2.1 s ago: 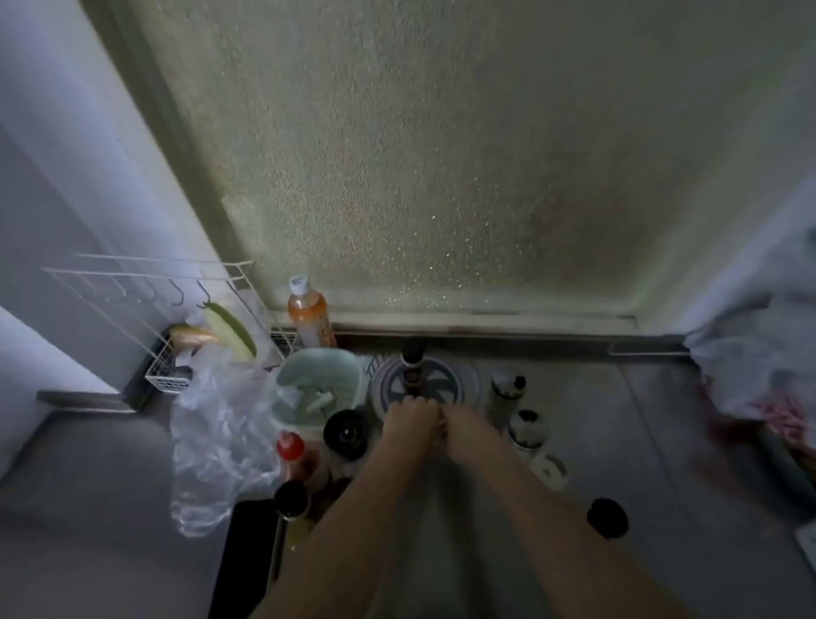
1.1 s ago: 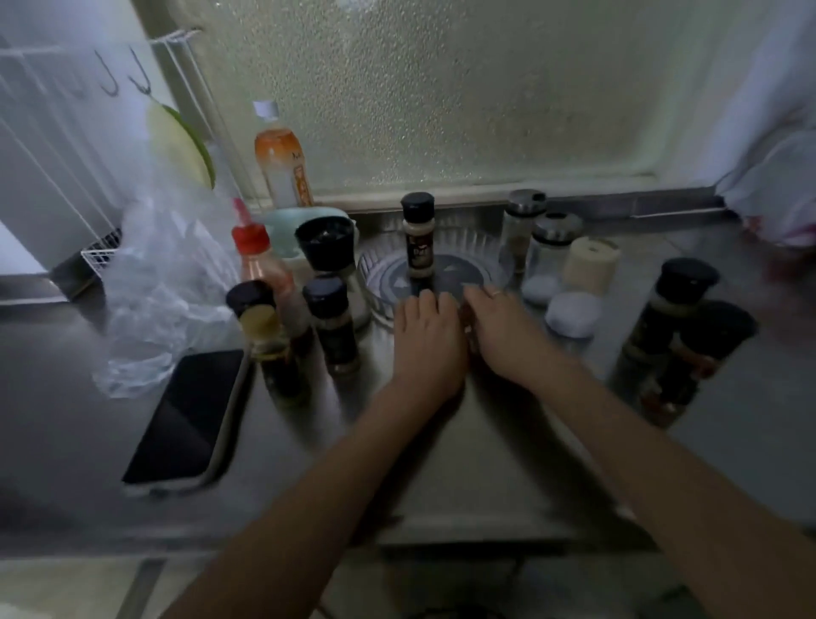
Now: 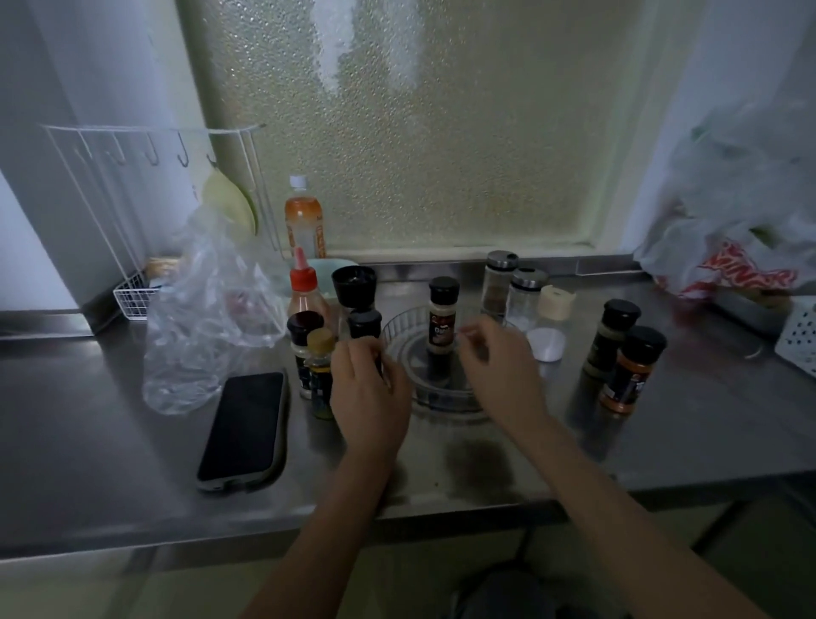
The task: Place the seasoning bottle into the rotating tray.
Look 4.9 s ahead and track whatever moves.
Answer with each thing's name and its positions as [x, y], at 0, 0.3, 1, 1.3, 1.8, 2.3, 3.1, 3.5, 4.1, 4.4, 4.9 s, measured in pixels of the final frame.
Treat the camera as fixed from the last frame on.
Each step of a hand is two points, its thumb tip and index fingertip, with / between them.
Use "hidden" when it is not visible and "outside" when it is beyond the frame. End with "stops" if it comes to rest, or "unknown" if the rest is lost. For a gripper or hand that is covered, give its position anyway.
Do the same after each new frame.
clear round rotating tray: [444, 361] [460, 360] [452, 363] [461, 364] [454, 369] [460, 365] [465, 366] [469, 385] [471, 368] [463, 384] [476, 369]
black-capped spice bottle with dark label: [366, 332] [365, 329] [458, 290] stops
black-capped bottle of orange spice: [631, 371] [631, 371] [631, 371] [636, 361] [498, 341] [416, 275] stops
cream-lidded salt shaker: [551, 324] [551, 324] [551, 324] [551, 324] [551, 324] [551, 324] [502, 322] [444, 352] [422, 333] stops
black-capped spice bottle with dark label: [611, 340] [611, 340] [611, 340] [611, 340] [611, 340] [611, 340] [611, 340] [611, 340] [593, 315] [470, 337] [411, 281]
left hand: [386, 357]/[380, 351] [380, 366]/[378, 357] [406, 363]/[377, 355] [401, 352]/[393, 357] [428, 359]/[395, 339] [404, 365]/[403, 342] [412, 373]/[398, 341] [413, 369]/[393, 338] [415, 365]/[397, 338] [419, 364]/[399, 340] [423, 362]/[402, 328]
right hand: [458, 333]/[457, 331] [353, 340]/[366, 306] [485, 290]/[516, 267] [598, 357]/[653, 347] [464, 356]/[496, 324] [498, 309]/[519, 297] [497, 286]/[524, 274] [450, 306]/[458, 307] [584, 307]/[600, 277] [455, 329]/[464, 290] [526, 285]/[552, 273]

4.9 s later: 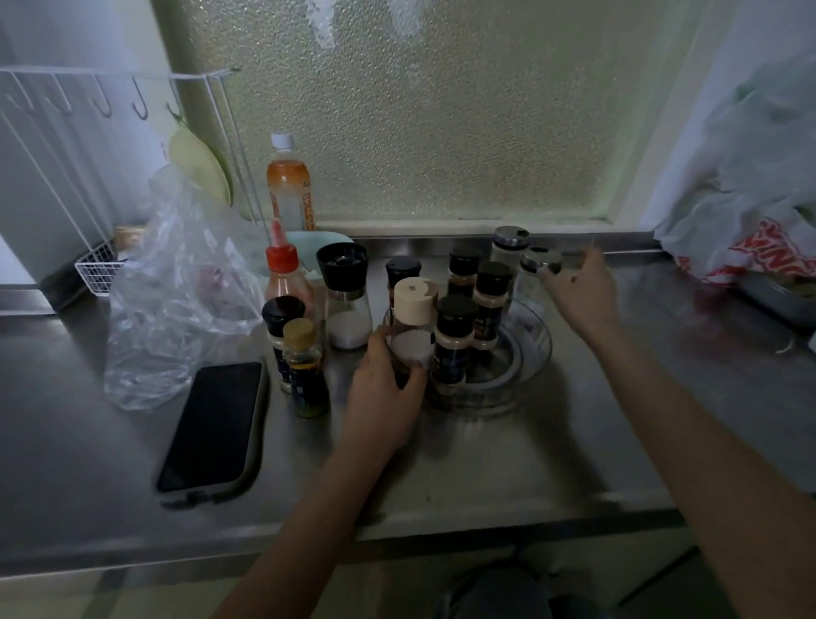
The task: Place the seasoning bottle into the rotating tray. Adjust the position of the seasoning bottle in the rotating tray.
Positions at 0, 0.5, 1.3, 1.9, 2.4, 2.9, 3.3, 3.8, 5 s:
clear round rotating tray: [478, 360] [478, 362] [474, 376] [473, 371] [472, 367] [466, 383] [478, 365] [478, 363] [467, 376]
black-capped spice bottle with dark label: [463, 273] [463, 273] [463, 273] [463, 273] [463, 273] [463, 273] [463, 273] [463, 273] [481, 372]
steel-lidded glass shaker of white seasoning: [534, 279] [601, 279] [398, 310] stops
small yellow-capped bottle: [306, 368] [306, 368] [306, 368] [305, 371] [470, 303] [469, 342] [432, 339] stops
steel-lidded glass shaker of brown spice: [507, 250] [507, 250] [507, 250] [507, 250] [507, 250] [507, 250] [507, 250] [503, 241] [499, 285]
right hand: [538, 268]/[568, 254] [579, 269]/[621, 254] [500, 301]/[490, 322] [286, 322]/[296, 289] [490, 244]/[503, 228] [464, 325]/[466, 297] [542, 246]/[557, 228] [491, 257]/[502, 231] [524, 377]/[491, 347]

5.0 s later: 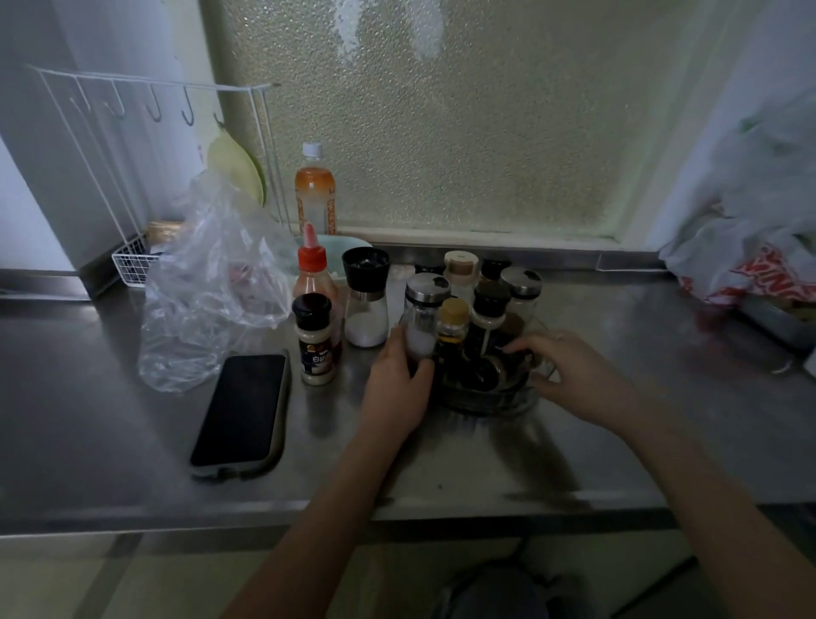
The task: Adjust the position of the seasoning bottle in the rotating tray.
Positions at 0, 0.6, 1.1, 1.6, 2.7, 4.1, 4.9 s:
clear round rotating tray: [478, 376] [475, 381] [467, 382] [459, 383] [483, 366] [484, 366] [484, 381]
black-capped spice bottle with dark label: [495, 370] [511, 329] [485, 275] stops
black-capped bottle of pale spice: [315, 340] [315, 340] [310, 341] [429, 288] [507, 260] stops
red-capped sauce squeeze bottle: [315, 281] [315, 281] [315, 281] [315, 281] [311, 295] [469, 250] [469, 250]
black-topped glass salt grinder: [366, 296] [366, 296] [366, 296] [366, 296] [366, 296] [359, 300] [430, 323]
right hand: [532, 380]/[502, 351] [495, 344]/[511, 314] [300, 318]/[311, 277] [409, 267]/[455, 212] [522, 404]/[504, 372] [550, 402]/[538, 375] [539, 403]/[532, 361]

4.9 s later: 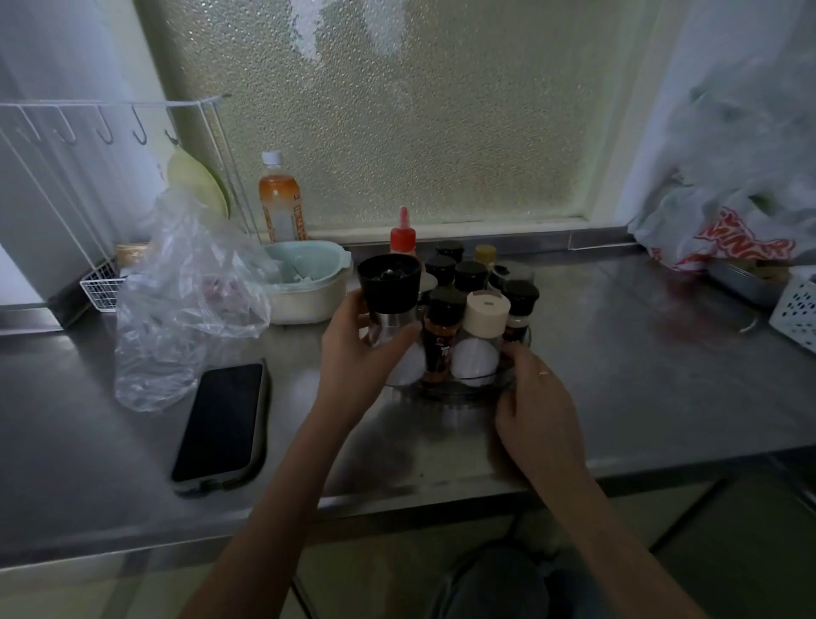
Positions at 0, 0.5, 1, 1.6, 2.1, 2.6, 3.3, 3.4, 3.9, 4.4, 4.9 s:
steel-lidded glass shaker of brown spice: [425, 291] [425, 291] [425, 291] [425, 291] [425, 291] [425, 298] [436, 289] [434, 287] [428, 279] [412, 298] [390, 320]
black-topped glass salt grinder: [394, 316] [409, 305] [400, 299] [411, 303] [372, 291] [391, 298] [409, 295] [401, 290] [381, 284] [339, 314] [340, 320]
left hand: [416, 323]/[390, 287] [428, 311]/[406, 279] [420, 304]/[400, 273] [422, 318]/[417, 279] [394, 298]/[367, 263] [414, 305]/[389, 262] [417, 311]/[413, 261] [413, 306]/[403, 254] [397, 298]/[371, 253] [360, 305]/[326, 286] [358, 314]/[325, 292]
right hand: [513, 384]/[502, 344] [489, 386]/[498, 361] [488, 384]/[499, 343] [491, 384]/[507, 342] [451, 323]/[464, 289] [413, 305]/[436, 277] [428, 292]/[433, 273] [427, 289]/[432, 272] [419, 312]/[436, 279] [395, 279]/[431, 264] [379, 295]/[397, 255]

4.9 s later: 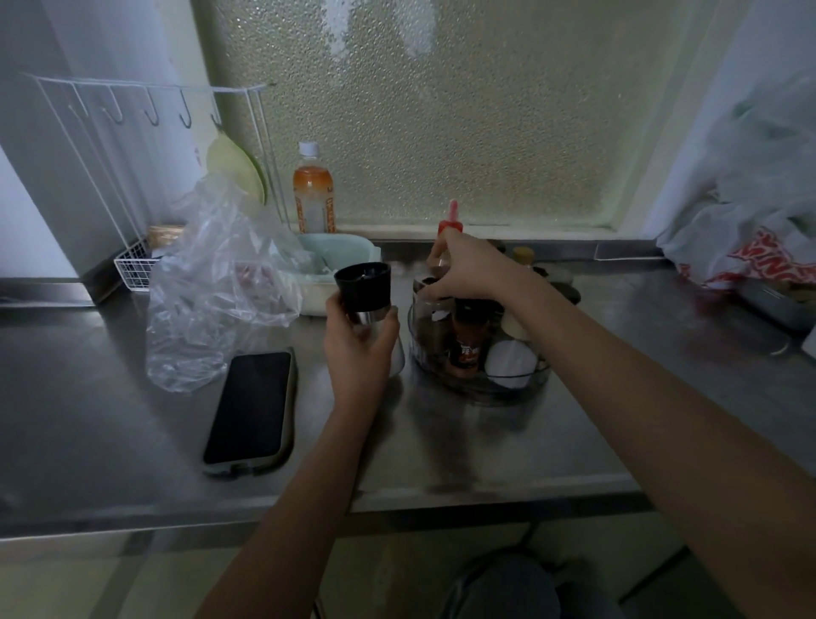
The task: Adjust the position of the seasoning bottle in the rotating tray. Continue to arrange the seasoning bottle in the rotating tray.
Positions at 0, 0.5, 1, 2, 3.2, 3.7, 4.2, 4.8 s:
black-capped bottle of orange spice: [469, 340] [487, 276] [539, 216] [534, 266] stops
black-capped spice bottle with dark label: [566, 295] [566, 295] [566, 295] [566, 295] [516, 325] [515, 332] [493, 325] [496, 349]
steel-lidded glass shaker of brown spice: [433, 319] [447, 295] [447, 295] hidden hidden [411, 211] [455, 266] [528, 295]
black-topped glass salt grinder: [371, 315] [383, 307] [471, 310] [477, 249] stops
left hand: [392, 310]/[360, 286] [418, 308]/[374, 279] [498, 328]/[470, 287] [432, 326]/[421, 328] [427, 289]/[442, 265] [412, 200]/[401, 191] [461, 254]/[442, 234] [520, 261]/[520, 272]
right hand: [415, 293]/[433, 254] [480, 264]/[497, 239] [545, 189]/[574, 184] [561, 286]/[550, 271] [507, 336]/[519, 293] [498, 329]/[517, 300] [475, 315]/[477, 275] [492, 308]/[513, 248]

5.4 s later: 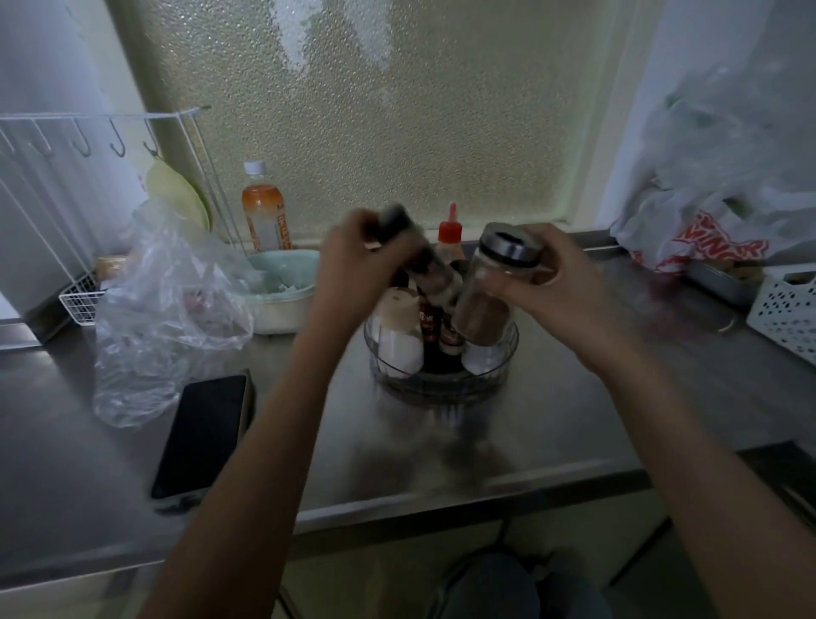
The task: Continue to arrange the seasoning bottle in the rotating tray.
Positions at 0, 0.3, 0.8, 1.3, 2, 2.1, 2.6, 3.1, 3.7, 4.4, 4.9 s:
black-capped spice bottle with dark label: [418, 257] [375, 267] [390, 291] [378, 308] [358, 351] [355, 354] [372, 371] stops
small yellow-capped bottle: [499, 271] [499, 271] [499, 271] [499, 271] [477, 339] [478, 338] [498, 270] [462, 251] [462, 255] [462, 260] hidden
steel-lidded glass shaker of brown spice: [495, 283] [449, 314] [392, 313] stops
left hand: [425, 231]/[400, 226] [382, 235]/[354, 232] [406, 258]/[374, 254] [392, 279]/[361, 272] [378, 330]/[347, 319] [374, 331]/[346, 322] [391, 347]/[363, 340] [389, 344]/[361, 340] [387, 344]/[359, 335] [395, 347]/[363, 337] [394, 346]/[362, 336]
right hand: [474, 274]/[497, 238] [416, 320]/[447, 270] [543, 332]/[537, 316] [518, 395]/[499, 370] [483, 302]/[488, 275] [468, 299]/[477, 283] [489, 216]/[509, 216] [449, 213]/[466, 213] [372, 233]/[384, 225] [449, 193]/[445, 195] [397, 237]/[411, 216]

